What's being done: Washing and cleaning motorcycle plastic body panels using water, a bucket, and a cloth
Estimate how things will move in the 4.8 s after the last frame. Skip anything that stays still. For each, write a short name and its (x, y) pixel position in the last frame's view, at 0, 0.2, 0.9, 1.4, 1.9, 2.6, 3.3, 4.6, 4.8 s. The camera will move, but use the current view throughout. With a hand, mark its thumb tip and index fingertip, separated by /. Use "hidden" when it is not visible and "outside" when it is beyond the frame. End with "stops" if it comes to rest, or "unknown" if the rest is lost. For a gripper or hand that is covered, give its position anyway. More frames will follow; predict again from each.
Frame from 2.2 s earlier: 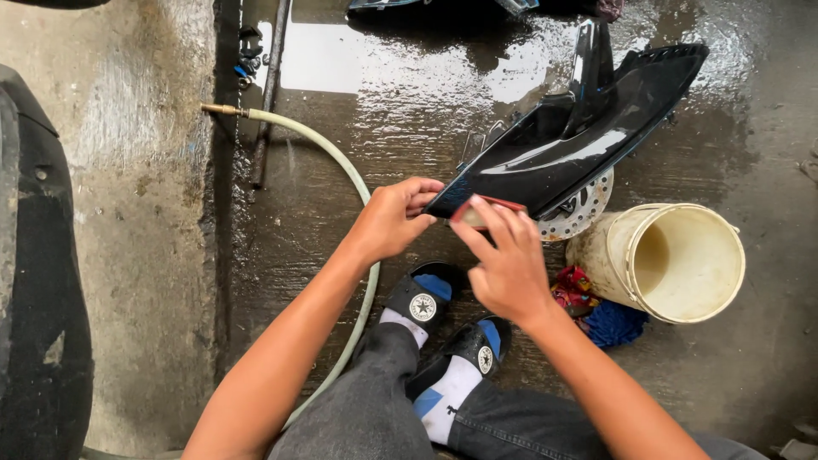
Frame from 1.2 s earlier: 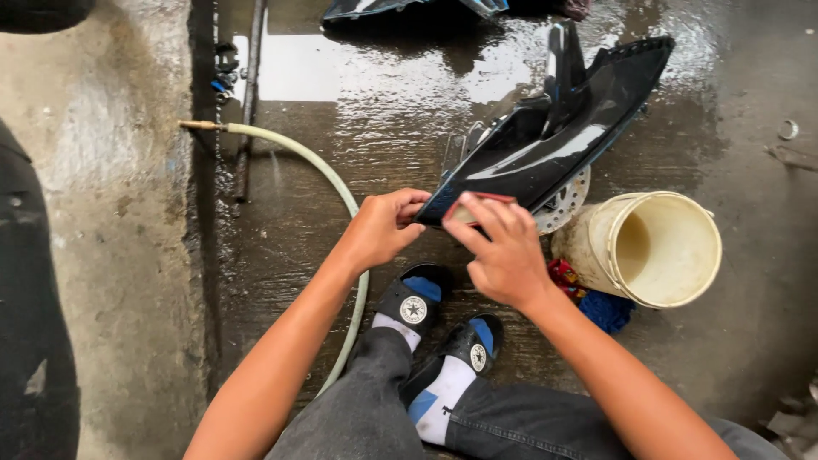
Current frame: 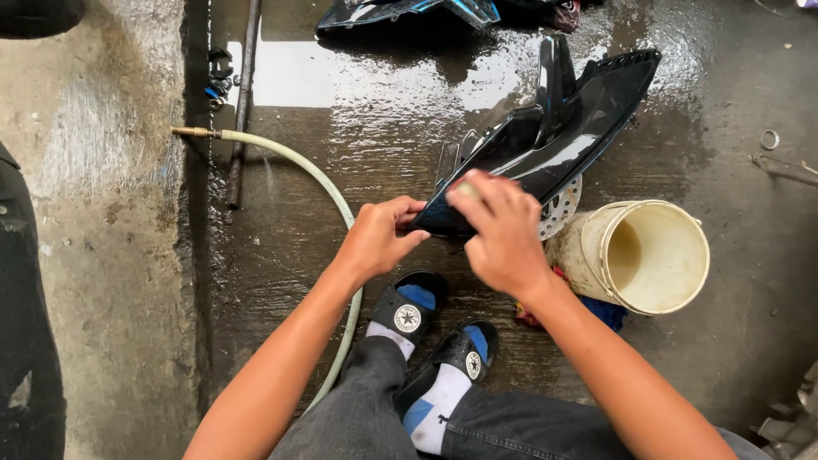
red and cream scrubbing pad: (476, 190) (477, 179) (462, 190) (467, 197) (502, 232) (482, 241) (487, 214) (510, 184) (489, 197)
left hand: (423, 238)/(427, 206) (422, 239)/(427, 207) (422, 239)/(427, 208) (421, 240)/(421, 187) (407, 225)/(429, 199) (421, 243)/(425, 205) (423, 243)/(424, 210) stops
right hand: (483, 231)/(455, 187) (474, 230)/(446, 183) (460, 244)/(436, 198) (457, 250)/(431, 205) (491, 277)/(466, 236) (478, 283)/(449, 248) (486, 251)/(462, 209) (499, 225)/(475, 185) (491, 241)/(463, 196)

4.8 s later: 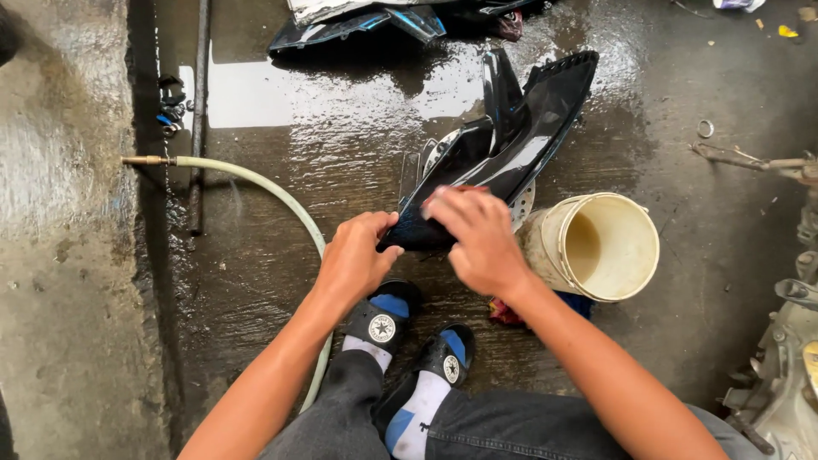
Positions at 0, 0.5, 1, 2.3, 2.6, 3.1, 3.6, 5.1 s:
glossy black motorcycle body panel: (500, 157) (504, 155) (505, 157) (519, 158) (524, 156) (518, 149) (508, 156) (502, 163)
red and cream scrubbing pad: (455, 199) (443, 216) (464, 199) (450, 224) (456, 225) (456, 226) (460, 231) (487, 177)
right hand: (462, 241)/(430, 200) (447, 264)/(419, 223) (454, 247)/(431, 202) (451, 275)/(428, 235) (452, 278)/(430, 239) (454, 271)/(427, 239) (459, 269)/(428, 247) (467, 215)/(450, 180)

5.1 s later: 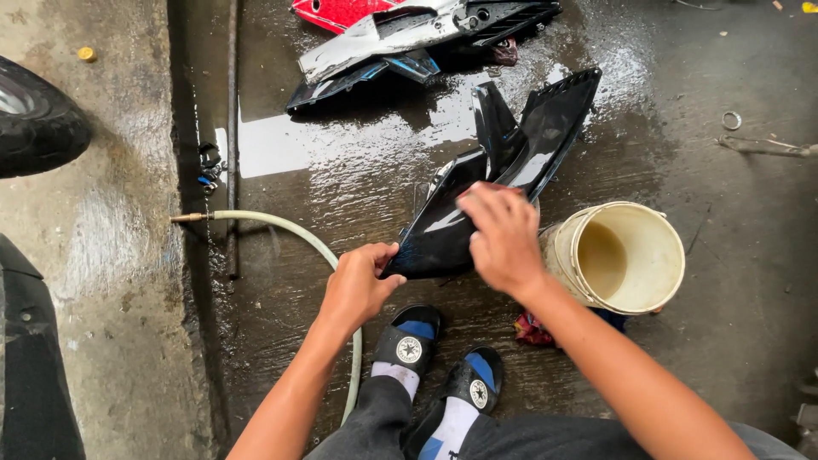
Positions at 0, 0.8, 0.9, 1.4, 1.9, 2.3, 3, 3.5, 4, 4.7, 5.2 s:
red and cream scrubbing pad: (489, 195) (484, 153) (486, 160) (506, 172) (473, 231) (524, 184) (508, 195) (514, 200) (494, 221) (423, 254) (431, 267)
left hand: (397, 283)/(395, 251) (399, 286)/(398, 254) (400, 286)/(398, 255) (398, 286)/(396, 255) (453, 279)/(421, 205) (441, 286)/(419, 213) (416, 291)/(404, 216) (427, 290)/(409, 216) (406, 290)/(400, 225) (374, 272)/(383, 245) (369, 270)/(383, 248)
right hand: (474, 234)/(454, 203) (468, 193)/(459, 152) (466, 201)/(461, 157) (487, 214)/(480, 173) (468, 268)/(448, 236) (502, 216)/(490, 200) (492, 234)/(474, 202) (501, 236)/(480, 203) (480, 259)/(458, 220) (424, 294)/(391, 266) (435, 300)/(397, 279)

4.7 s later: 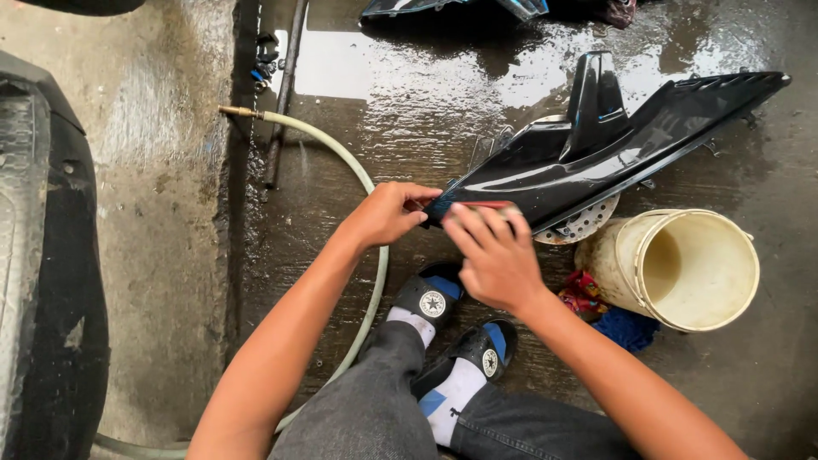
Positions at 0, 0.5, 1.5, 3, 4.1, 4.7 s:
glossy black motorcycle body panel: (597, 160) (593, 163) (591, 165) (590, 176) stops
red and cream scrubbing pad: (482, 212) (487, 228) (566, 179) (560, 187) (592, 157) (591, 154)
left hand: (422, 220)/(438, 194) (417, 217)/(437, 198) (434, 238)/(444, 199) (483, 251)/(504, 175) (483, 247)/(506, 180) (483, 245)/(506, 177)
right hand: (471, 254)/(447, 217) (480, 263)/(450, 232) (543, 216)/(531, 174) (536, 224)/(535, 183) (560, 194)/(567, 147) (564, 193)/(565, 151)

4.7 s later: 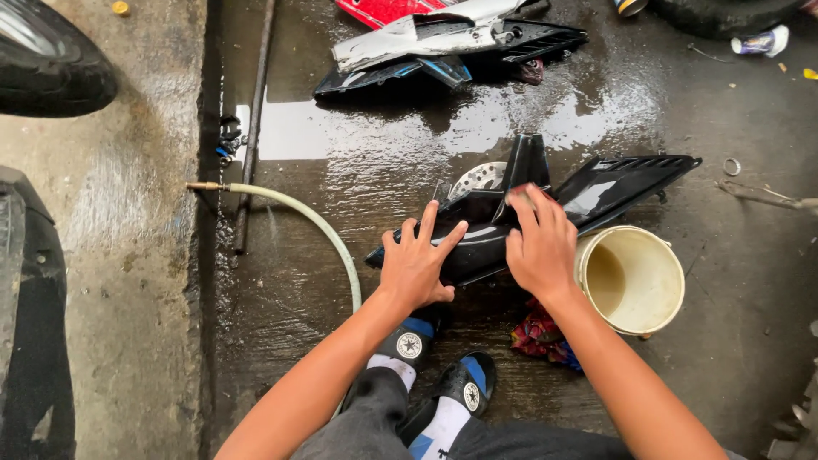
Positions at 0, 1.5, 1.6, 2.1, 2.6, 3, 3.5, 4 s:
red and cream scrubbing pad: (532, 197) (465, 211) (474, 205) (512, 233) (519, 231) (568, 214) (527, 255) (524, 253)
left hand: (447, 288)/(460, 223) (446, 287)/(432, 247) (444, 289)/(432, 248) (442, 292)/(444, 231) (443, 296)/(448, 234) (446, 292)/(451, 232) (446, 293)/(449, 230) (438, 297)/(436, 219)
right hand: (514, 233)/(509, 196) (456, 247)/(437, 211) (456, 252)/(437, 217) (513, 259)/(496, 234) (515, 257)/(501, 238) (558, 248)/(543, 219) (515, 289)/(500, 263) (506, 293)/(494, 256)

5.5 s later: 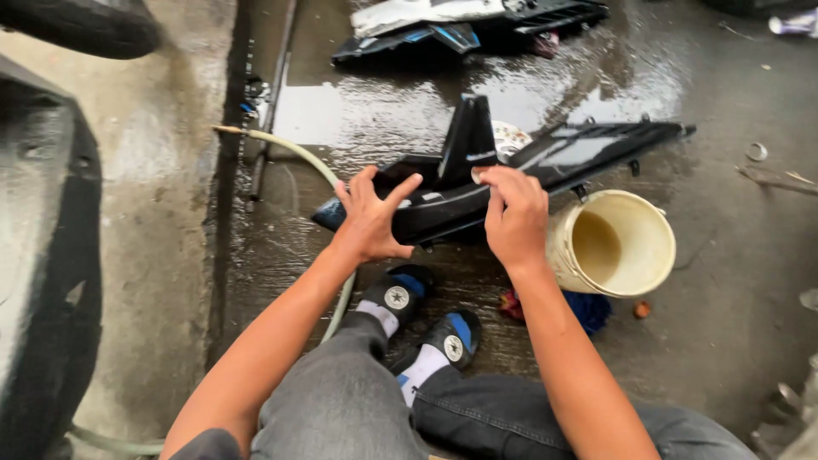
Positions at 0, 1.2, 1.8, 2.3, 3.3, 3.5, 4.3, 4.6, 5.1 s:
red and cream scrubbing pad: (493, 175) (470, 145) (457, 166) (458, 169) (465, 154) (490, 114) (491, 141) (479, 128) (479, 130)
left hand: (408, 251)/(415, 172) (414, 252)/(424, 180) (409, 256)/(420, 186) (410, 247)/(425, 178) stops
right hand: (494, 186)/(478, 177) (441, 182)/(451, 144) (431, 200)/(438, 164) (430, 204)/(438, 170) (440, 182)/(450, 147) (460, 152)/(477, 114) (459, 173)/(479, 135) (471, 165)/(458, 140) (473, 168)/(454, 149)

